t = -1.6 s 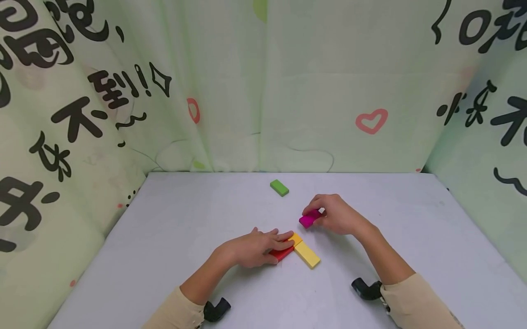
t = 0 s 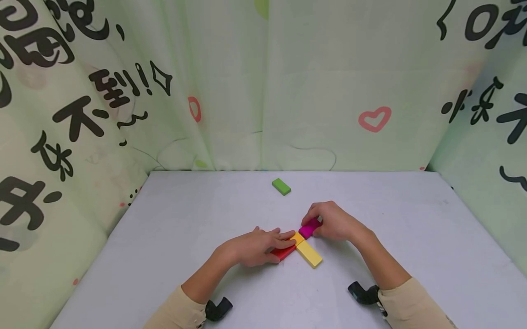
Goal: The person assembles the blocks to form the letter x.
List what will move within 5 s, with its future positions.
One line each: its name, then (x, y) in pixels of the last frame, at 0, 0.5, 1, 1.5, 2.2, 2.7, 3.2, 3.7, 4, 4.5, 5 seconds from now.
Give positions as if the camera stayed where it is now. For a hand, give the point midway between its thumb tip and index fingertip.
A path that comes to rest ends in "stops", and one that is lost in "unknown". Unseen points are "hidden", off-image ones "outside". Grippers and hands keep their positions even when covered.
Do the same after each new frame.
right hand: (312, 229) (311, 230) (310, 230) (310, 230) (310, 231) (309, 230) (308, 227) (310, 233) (312, 238) (314, 245) (316, 249)

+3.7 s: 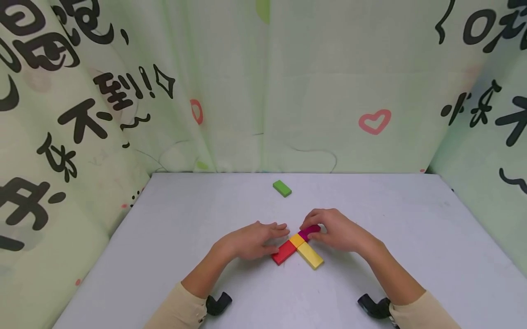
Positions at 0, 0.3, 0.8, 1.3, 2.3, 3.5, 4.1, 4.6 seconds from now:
left hand: (291, 240) (287, 236) (287, 233) (288, 231) (283, 217) (283, 190) (288, 185) (291, 187)
right hand: (311, 234) (313, 239) (315, 246) (316, 250) stops

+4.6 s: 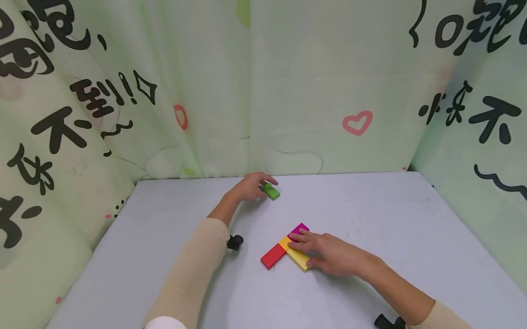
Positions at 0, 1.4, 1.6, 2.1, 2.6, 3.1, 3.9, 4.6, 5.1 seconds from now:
green rectangular block: (270, 191) (271, 193) (271, 194) (272, 200) (271, 206) (271, 210) (270, 218) (272, 228) (275, 232)
left hand: (279, 189) (280, 195) (280, 196) (280, 201) (279, 206) (280, 210) (279, 218) (280, 227) (283, 232)

